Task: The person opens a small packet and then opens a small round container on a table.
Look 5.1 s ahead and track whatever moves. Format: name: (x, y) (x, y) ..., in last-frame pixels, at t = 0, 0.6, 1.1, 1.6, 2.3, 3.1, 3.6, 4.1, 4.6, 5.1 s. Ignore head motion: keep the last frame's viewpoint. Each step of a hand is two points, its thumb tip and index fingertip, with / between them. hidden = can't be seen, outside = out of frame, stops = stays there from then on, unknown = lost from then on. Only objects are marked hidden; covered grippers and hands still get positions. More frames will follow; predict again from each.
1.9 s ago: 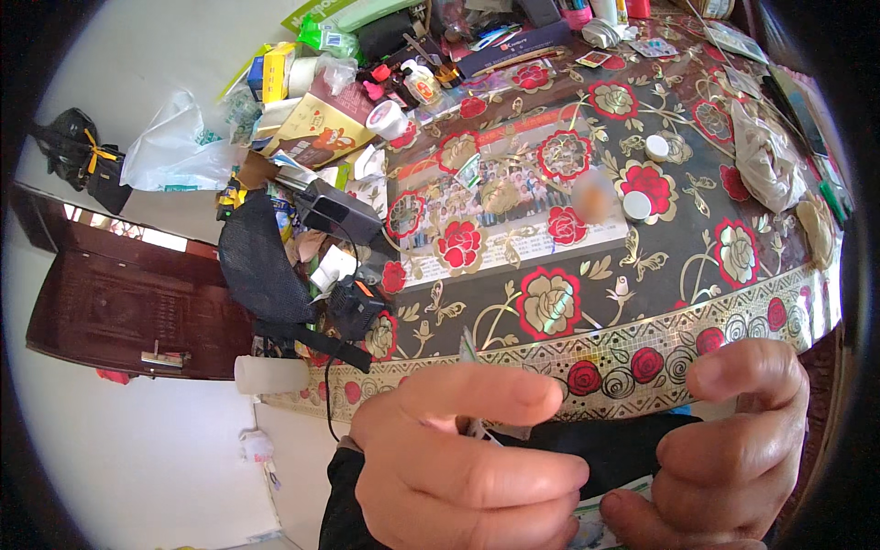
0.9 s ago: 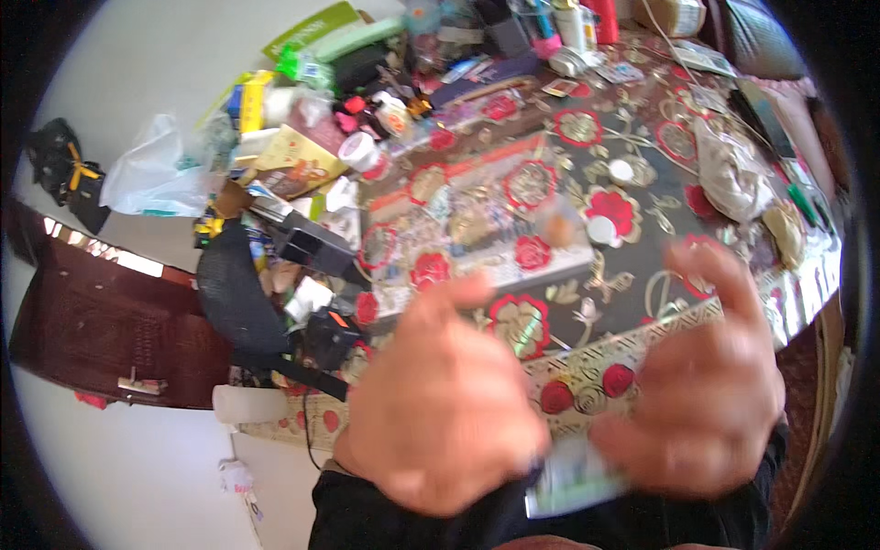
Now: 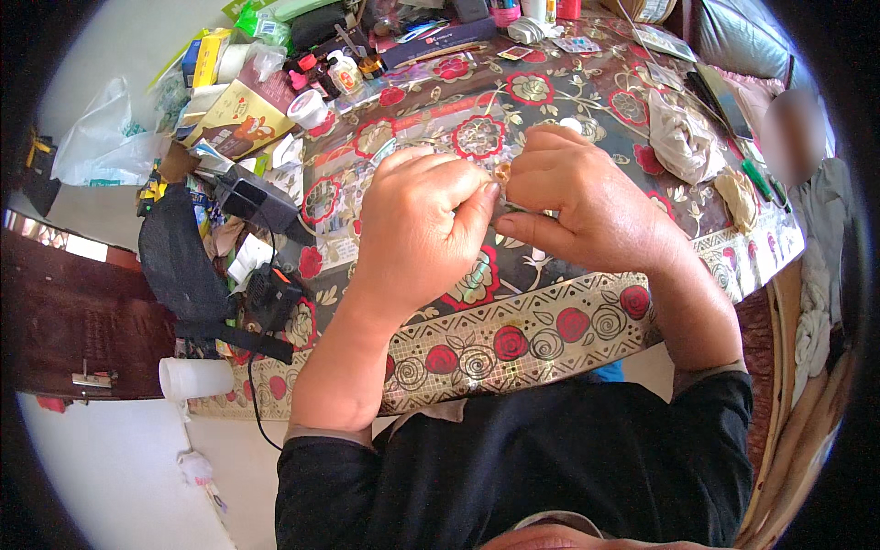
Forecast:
green and white sachet: (512, 209) (485, 188) (491, 228) (520, 158) (521, 145) (484, 148) (495, 151) stops
left hand: (488, 189)/(472, 201) (466, 158)/(455, 178) (392, 118)/(406, 126) (422, 138)/(421, 137) (487, 188)/(479, 149) (475, 166)/(478, 169) (477, 156)/(478, 154) (492, 158)/(484, 156) (489, 149)/(479, 151) (486, 146)/(480, 143)
right hand: (509, 229)/(533, 210) (504, 206)/(513, 203) (491, 224)/(509, 216) (513, 170)/(554, 168) (517, 167)/(520, 143) (530, 174)/(508, 151) (522, 154)/(530, 142) (506, 154)/(518, 154) (503, 156)/(519, 154) (498, 163)/(525, 166)

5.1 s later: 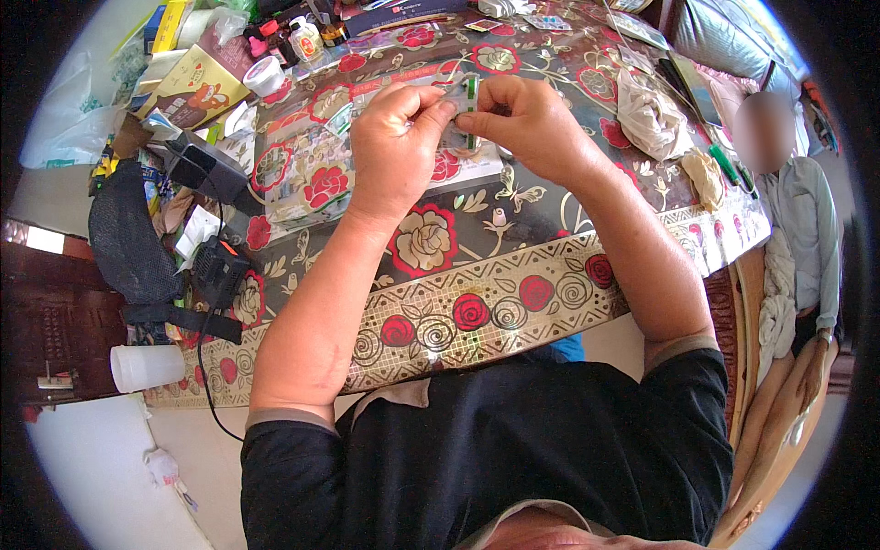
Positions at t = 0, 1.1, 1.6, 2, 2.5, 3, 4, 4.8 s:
green and white sachet: (462, 107) (459, 80) (464, 76) (459, 78) (456, 82) (458, 71) (466, 82) (462, 71)
left hand: (450, 106)/(443, 103) (453, 91)/(452, 96) (456, 90)/(450, 92) (456, 96)/(450, 100) (455, 108)/(453, 98) (448, 94)/(448, 101) (448, 91)/(447, 96) (449, 84)/(449, 86)
right hand: (461, 123)/(490, 129) (461, 96)/(490, 111) (463, 101)/(499, 109) (464, 100)/(498, 109) (467, 97)/(473, 99) (458, 89)/(472, 101) (462, 111)/(494, 116) (462, 98)/(479, 111)

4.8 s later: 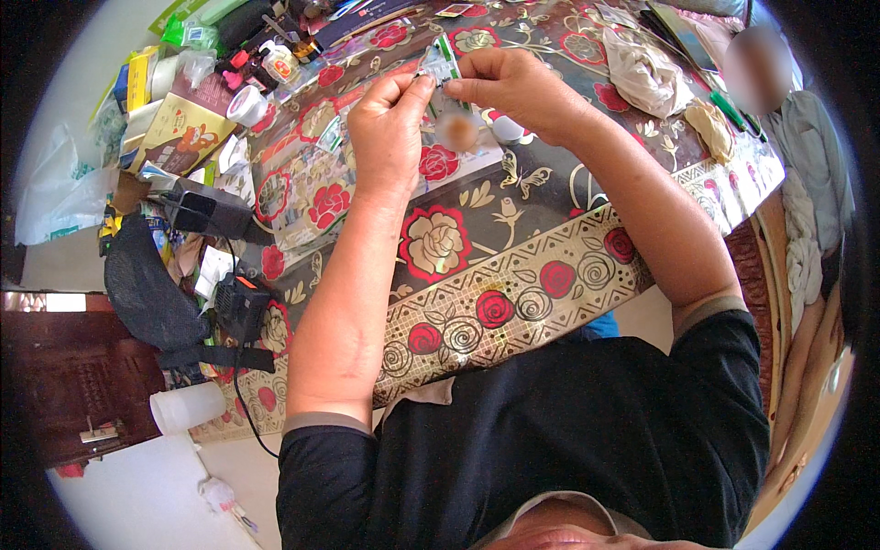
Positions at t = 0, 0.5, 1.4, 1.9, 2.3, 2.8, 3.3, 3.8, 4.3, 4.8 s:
green and white sachet: (439, 63) (438, 65) (442, 67) (438, 66) (440, 70) (442, 71) (445, 74) (446, 78) stops
left hand: (428, 80)/(429, 81) (440, 89)/(435, 106) (441, 95)/(437, 101) (439, 92)/(436, 95) (441, 96)/(434, 103) (442, 98)/(433, 103) (441, 100)/(431, 99) (441, 104)/(433, 103) (436, 105)/(429, 96) (431, 131)/(420, 73)
right hand: (445, 92)/(465, 101) (449, 88)/(464, 96) (452, 83)/(468, 87) (445, 91)/(466, 99) (447, 94)/(480, 103) (448, 97)/(480, 99) (451, 97)/(479, 90) (452, 91)/(485, 87) (456, 91)/(477, 84) (455, 89)/(477, 85)

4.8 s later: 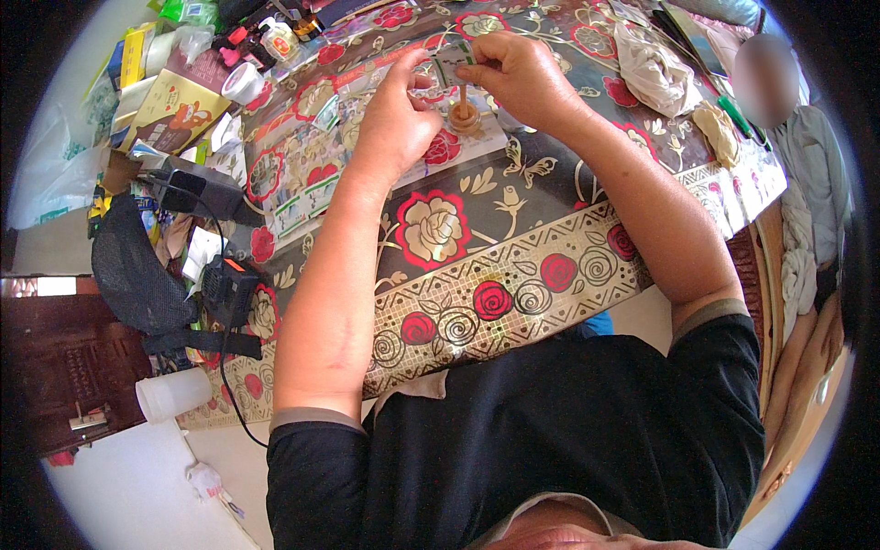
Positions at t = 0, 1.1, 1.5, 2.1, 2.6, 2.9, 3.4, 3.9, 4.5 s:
left hand: (433, 114)/(425, 54) (470, 138)/(441, 70) (459, 132)/(448, 99) (447, 89)/(429, 98) (449, 87)/(427, 94) (444, 85)/(429, 91) (450, 96)/(433, 94) stops
right hand: (461, 72)/(484, 69) (457, 87)/(489, 86) (454, 90)/(483, 88) (454, 92)/(481, 86) (453, 85)/(481, 81) (453, 86)/(480, 82) (454, 85)/(480, 81) (450, 84)/(476, 83) (453, 92)/(474, 84)

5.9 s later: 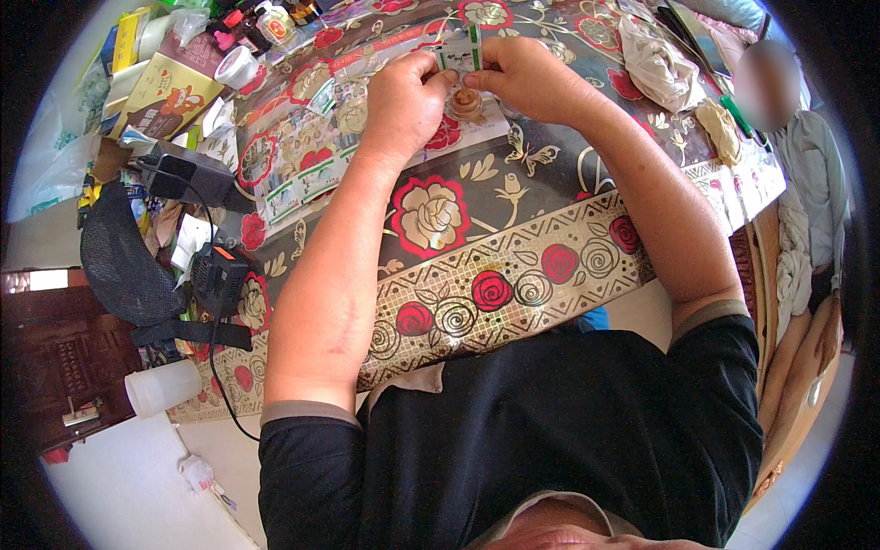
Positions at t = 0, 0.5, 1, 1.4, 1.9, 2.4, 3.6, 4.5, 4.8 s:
green and white sachet: (459, 52) (463, 54) (458, 52) (456, 50) (456, 48) (443, 45) (447, 48) (437, 41) (461, 47)
left hand: (452, 75)/(438, 79) (454, 79)/(441, 79) (457, 78)/(450, 84) (459, 78)/(445, 80) (459, 76)/(449, 80) (442, 71)/(433, 88) (440, 42)/(435, 43) (424, 28)/(421, 27) (451, 39)/(445, 43)
right hand: (468, 80)/(474, 69) (470, 78)/(486, 72) (466, 79)/(483, 70) (465, 78)/(483, 70) (465, 75)/(479, 67) (467, 68)/(476, 69) (448, 55)/(460, 61) (448, 78)/(478, 80) (442, 66)/(473, 74)

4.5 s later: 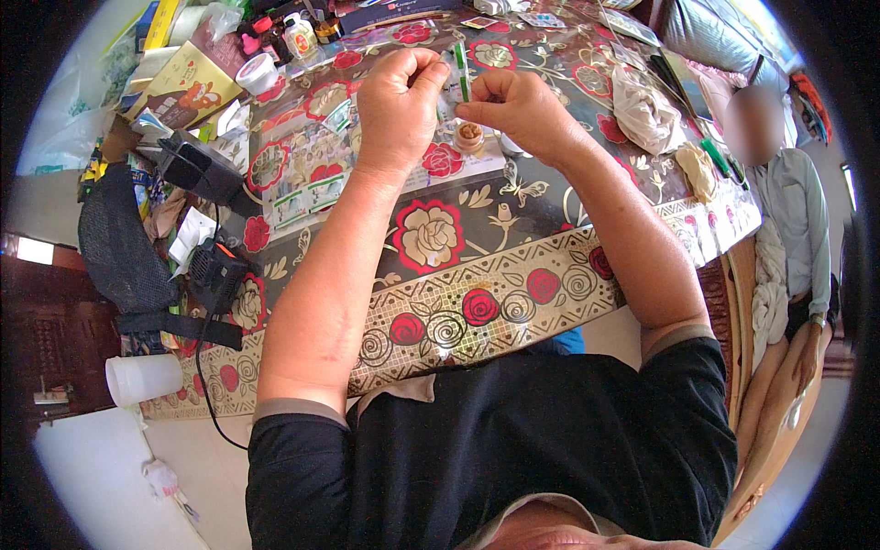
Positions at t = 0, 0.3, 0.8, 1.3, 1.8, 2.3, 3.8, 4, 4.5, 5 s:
green and white sachet: (452, 78) (473, 86) (466, 82) (484, 88) (475, 88) (469, 85) (412, 77) (410, 84) (406, 92) (402, 100)
left hand: (443, 65)/(440, 64) (466, 78)/(459, 81) (457, 71)/(451, 70) (475, 80)/(468, 79) (466, 76)/(462, 74) (461, 69)/(457, 68) (397, 56)/(397, 58) (397, 64)/(396, 66) (437, 110)/(429, 72) (470, 158)/(462, 85)
right hand: (457, 112)/(483, 117) (455, 102)/(480, 112) (449, 115)/(482, 122) (452, 114)/(477, 116) (447, 126)/(473, 126) (452, 106)/(465, 115) (458, 138)/(462, 141) (472, 121)/(466, 126) (523, 59)/(480, 103) (516, 87)/(476, 96)

